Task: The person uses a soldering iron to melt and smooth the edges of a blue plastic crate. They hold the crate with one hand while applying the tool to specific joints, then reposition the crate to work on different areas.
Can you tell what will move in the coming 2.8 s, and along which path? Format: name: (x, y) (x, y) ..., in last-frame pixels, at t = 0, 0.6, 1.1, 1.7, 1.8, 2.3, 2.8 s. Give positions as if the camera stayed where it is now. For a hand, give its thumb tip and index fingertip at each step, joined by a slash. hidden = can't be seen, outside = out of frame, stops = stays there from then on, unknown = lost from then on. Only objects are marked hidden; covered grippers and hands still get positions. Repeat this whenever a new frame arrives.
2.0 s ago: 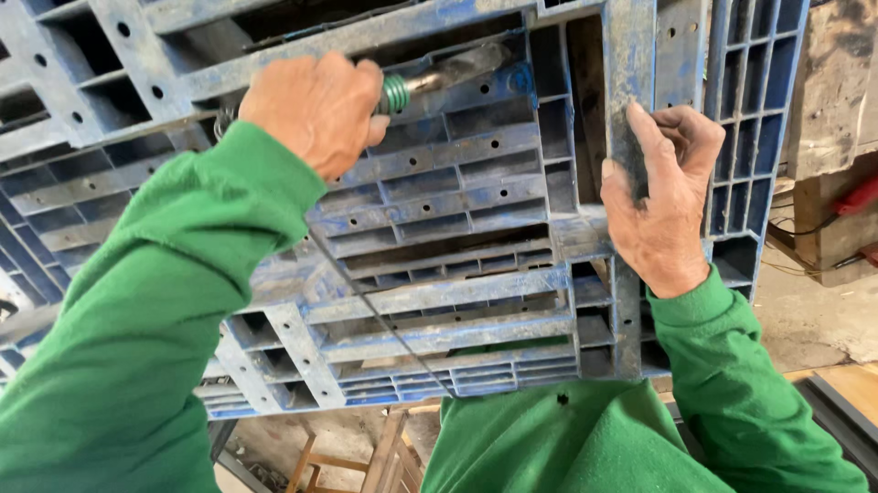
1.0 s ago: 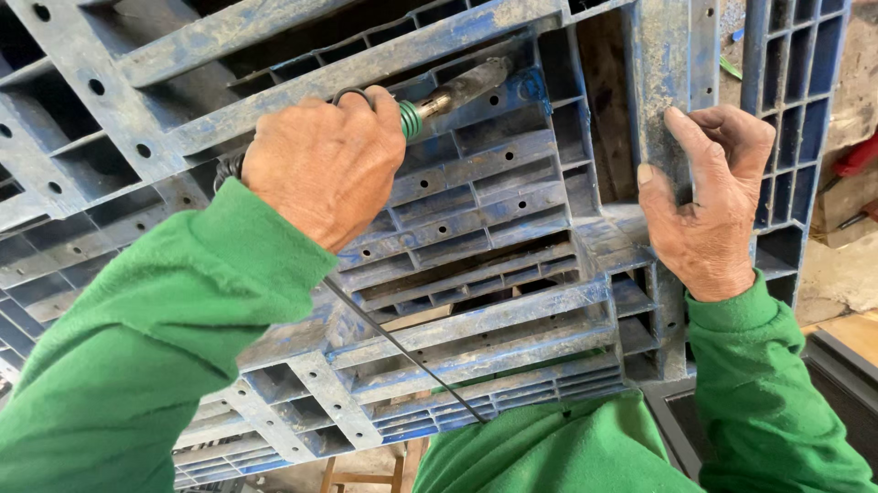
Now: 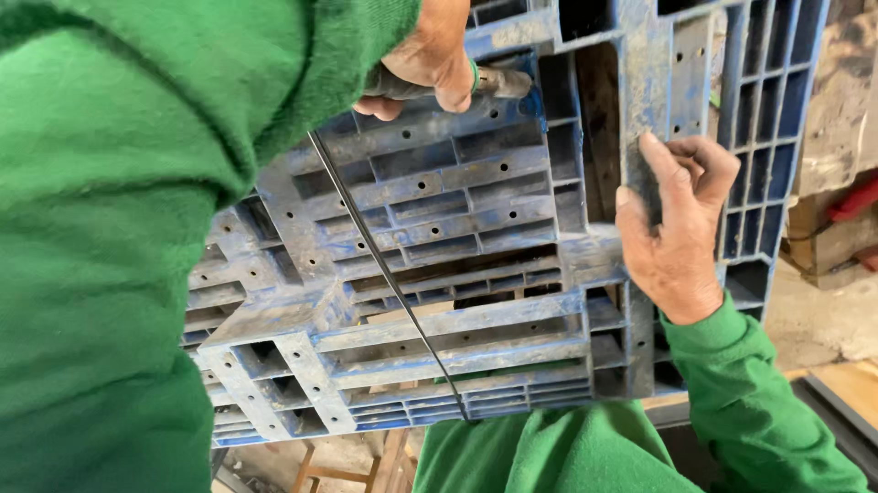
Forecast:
green-handled soldering iron: (436, 79) (453, 69) (431, 119) (455, 149) (441, 139) (441, 108) (559, 188)
left hand: (455, 142)/(409, 146) (421, 98)/(396, 117) (402, 153)/(409, 104) (437, 203)/(415, 172) (428, 179)/(387, 167) (419, 121)/(393, 147) (552, 217)/(576, 219)
right hand: (630, 191)/(647, 147) (621, 194)/(638, 132) (615, 196)/(627, 136) (612, 189)/(625, 130) (610, 189)/(623, 131) (618, 204)/(632, 163) (600, 226)/(572, 206)

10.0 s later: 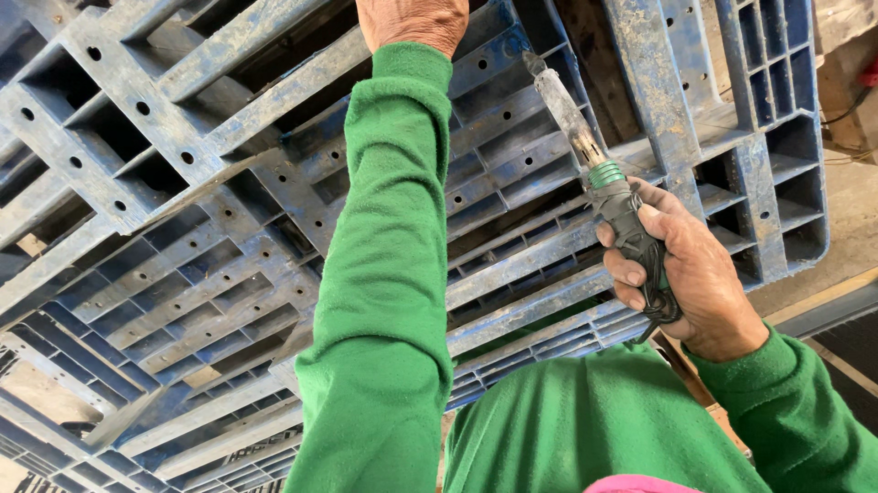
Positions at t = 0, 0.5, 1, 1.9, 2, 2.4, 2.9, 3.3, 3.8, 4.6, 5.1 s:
green-handled soldering iron: (608, 183) (600, 180) (625, 208) (573, 206) (579, 205) (595, 191) (611, 196) (625, 190) stops
right hand: (654, 208)/(621, 180) (634, 212)/(613, 180) (636, 254)/(637, 206) (800, 93)/(836, 22) (749, 79)/(783, 7) (700, 80)/(712, 41) (684, 101)/(707, 37) (676, 103)/(710, 33) (678, 99)/(711, 22) (675, 103)/(715, 24) (661, 95)/(705, 11)

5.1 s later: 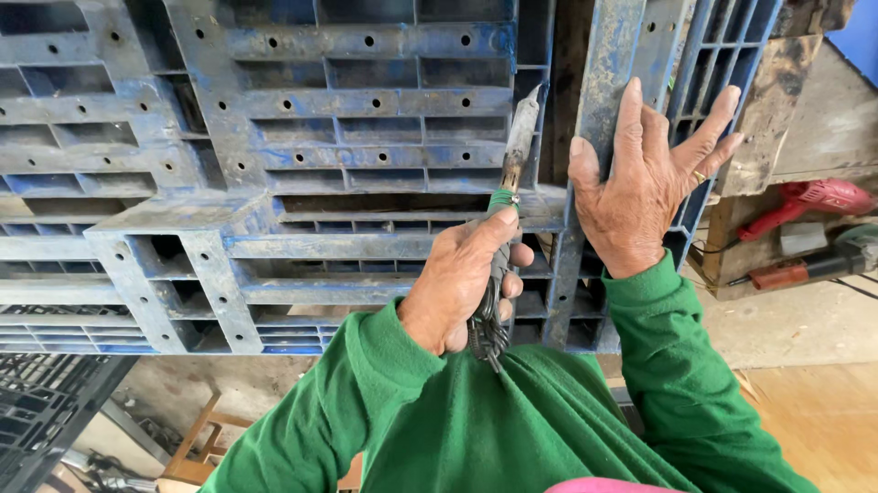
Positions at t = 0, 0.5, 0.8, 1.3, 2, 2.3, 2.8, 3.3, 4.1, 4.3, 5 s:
green-handled soldering iron: (503, 204) (501, 198) (501, 198) (501, 199) (459, 199) (455, 189) (465, 187) (472, 188) stops
left hand: (508, 212)/(516, 238) (507, 207)/(514, 237) (508, 207)/(514, 236) (508, 206)/(517, 234) (471, 242)/(449, 231) (438, 237)/(434, 189) (457, 245)/(442, 179) (453, 246)/(447, 178) (441, 251)/(446, 182) stops
right hand: (572, 132)/(637, 76) (574, 132)/(634, 79) (574, 130)/(634, 75) (571, 126)/(631, 72) (570, 130)/(629, 76) (568, 125)/(627, 70) (575, 126)/(622, 79) (567, 123)/(619, 75) (575, 127)/(625, 75) stops

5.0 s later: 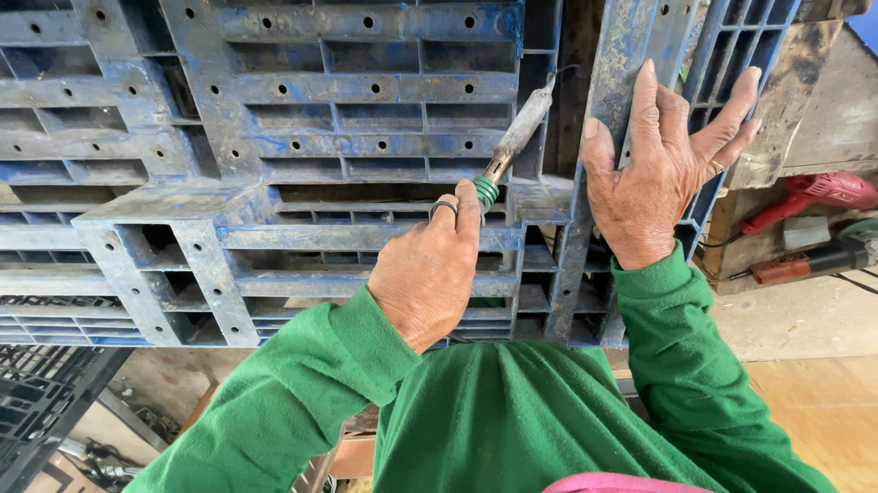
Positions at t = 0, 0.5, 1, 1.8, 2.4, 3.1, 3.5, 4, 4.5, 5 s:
green-handled soldering iron: (484, 192) (486, 191) (492, 185) (511, 181) (503, 180) (498, 179) (506, 183) (539, 189) (522, 184) (520, 192)
left hand: (453, 252)/(460, 181) (454, 257)/(461, 184) (470, 251)/(467, 179) (528, 222)/(526, 213) (518, 221)/(515, 222) (498, 231)/(476, 174) (511, 216)/(514, 219) (543, 211)/(551, 225) (525, 201)/(533, 214) (517, 205)/(527, 219)

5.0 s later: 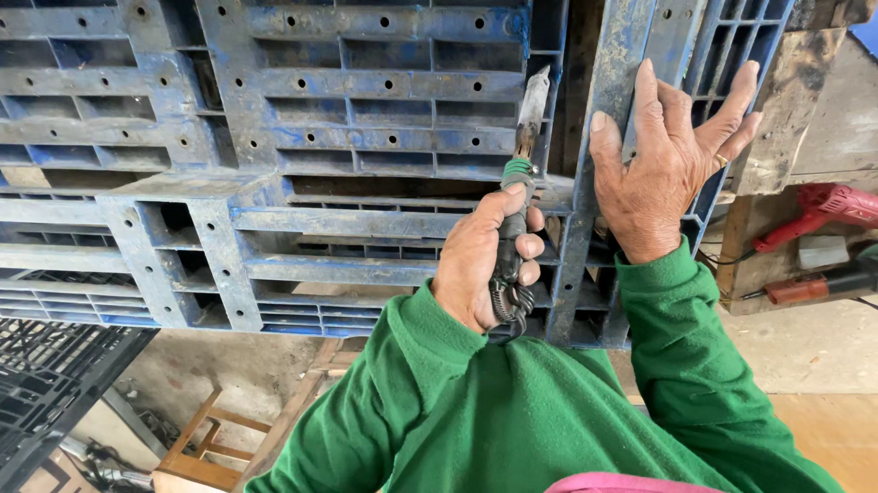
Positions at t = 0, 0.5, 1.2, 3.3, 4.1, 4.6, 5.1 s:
green-handled soldering iron: (519, 175) (533, 176) (555, 144) (546, 104) (538, 117) (553, 151) (547, 161)
left hand: (515, 188)/(525, 203) (534, 188)/(547, 208) (553, 161)/(574, 175) unknown
right hand: (602, 118)/(643, 68) (604, 117)/(649, 63) (596, 172)/(582, 157) (532, 129)/(528, 145) (532, 137)/(513, 138) (528, 178)/(540, 173) (535, 175)/(528, 184)

